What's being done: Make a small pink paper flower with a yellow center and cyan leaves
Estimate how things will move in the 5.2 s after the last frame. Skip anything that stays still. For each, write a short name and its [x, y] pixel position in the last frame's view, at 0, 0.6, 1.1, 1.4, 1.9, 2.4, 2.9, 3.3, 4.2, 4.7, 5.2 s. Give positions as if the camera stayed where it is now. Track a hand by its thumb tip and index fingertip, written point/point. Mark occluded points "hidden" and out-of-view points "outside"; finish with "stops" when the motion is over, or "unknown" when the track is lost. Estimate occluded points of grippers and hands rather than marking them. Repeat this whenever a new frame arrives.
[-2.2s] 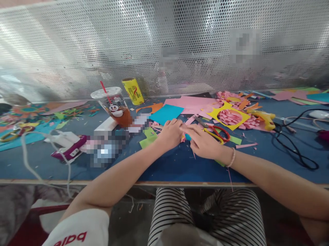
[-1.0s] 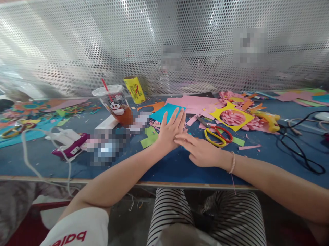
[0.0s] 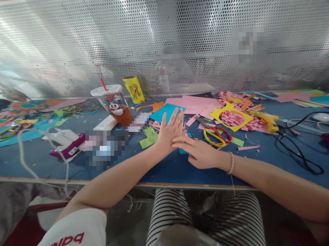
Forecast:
left hand: [183, 130]/[185, 113] [182, 130]/[184, 114] [182, 130]/[184, 114] [182, 130]/[184, 115] [182, 131]/[183, 116] [182, 131]/[181, 116] [181, 132]/[181, 117] [181, 131]/[181, 117] [181, 133]/[180, 118] [181, 132]/[181, 118] [183, 132]/[184, 118]
right hand: [192, 154]/[173, 144] [191, 156]/[173, 148] [193, 151]/[175, 140] [192, 154]/[174, 145] [193, 150]/[176, 137] [192, 152]/[174, 142] [192, 151]/[174, 142] [192, 153]/[174, 144] [193, 155]/[174, 144] [193, 155]/[174, 144] [192, 155]/[174, 142]

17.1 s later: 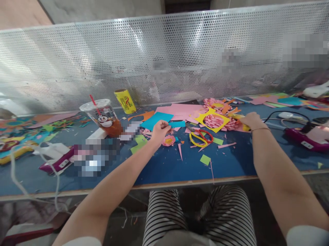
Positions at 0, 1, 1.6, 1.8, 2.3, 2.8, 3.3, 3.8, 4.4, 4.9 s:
yellow hot glue gun: [243, 122] [243, 102] [216, 103] [206, 109] [200, 113] [199, 113] [202, 109] [210, 113] [221, 118] [221, 118]
small cyan paper strip: [177, 124] [177, 125] [177, 124] [177, 124] [177, 124] [177, 125] [179, 125] [178, 121] [184, 123] [183, 125]
left hand: [171, 127]/[167, 125] [172, 125]/[170, 125] [172, 124]/[169, 125] [172, 124]/[169, 125] [171, 124]/[170, 126] [172, 125]/[170, 126] [173, 125]/[171, 126] [174, 125]/[170, 126] [183, 131]/[177, 131] [182, 132]/[181, 131]
right hand: [239, 118]/[248, 118] [244, 111]/[245, 106] [213, 112]/[221, 104] [207, 117]/[213, 108] [205, 119]/[208, 113] [205, 119]/[207, 113] [204, 117]/[211, 110] unknown

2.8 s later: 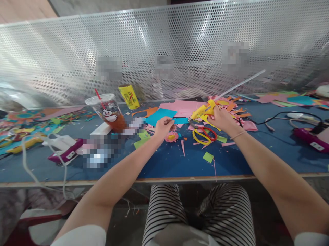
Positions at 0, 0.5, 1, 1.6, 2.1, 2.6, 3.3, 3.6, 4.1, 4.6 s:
yellow hot glue gun: [204, 110] [207, 106] [215, 110] [226, 115] stops
small cyan paper strip: [180, 121] [182, 121] [181, 118] [188, 120] [187, 121] stops
left hand: [175, 121]/[173, 122] [176, 121]/[174, 122] [177, 121]/[173, 122] [186, 127]/[181, 127] [185, 128]/[184, 127] [183, 125]/[181, 126] [182, 125]/[181, 127] [183, 125]/[178, 126] [183, 125]/[183, 123] [185, 125]/[183, 126]

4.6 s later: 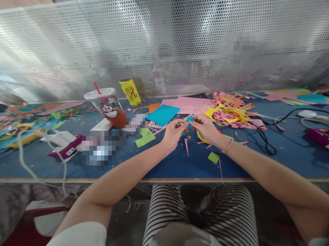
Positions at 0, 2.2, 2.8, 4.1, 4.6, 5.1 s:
yellow hot glue gun: [235, 113] [242, 101] [204, 107] [245, 100] [259, 114] [259, 114]
small cyan paper strip: [190, 120] [183, 120] [188, 123] [183, 120] [184, 119] [193, 116]
left hand: [190, 123]/[187, 124] [185, 121]/[179, 120] [188, 124]/[183, 123] [185, 121]/[180, 119] [186, 122]/[180, 122] [178, 128]/[180, 120]
right hand: [189, 122]/[189, 122] [245, 105]/[251, 100] [207, 113]/[211, 106] [241, 106]/[253, 103] [198, 118]/[200, 115] [196, 119]/[198, 119]

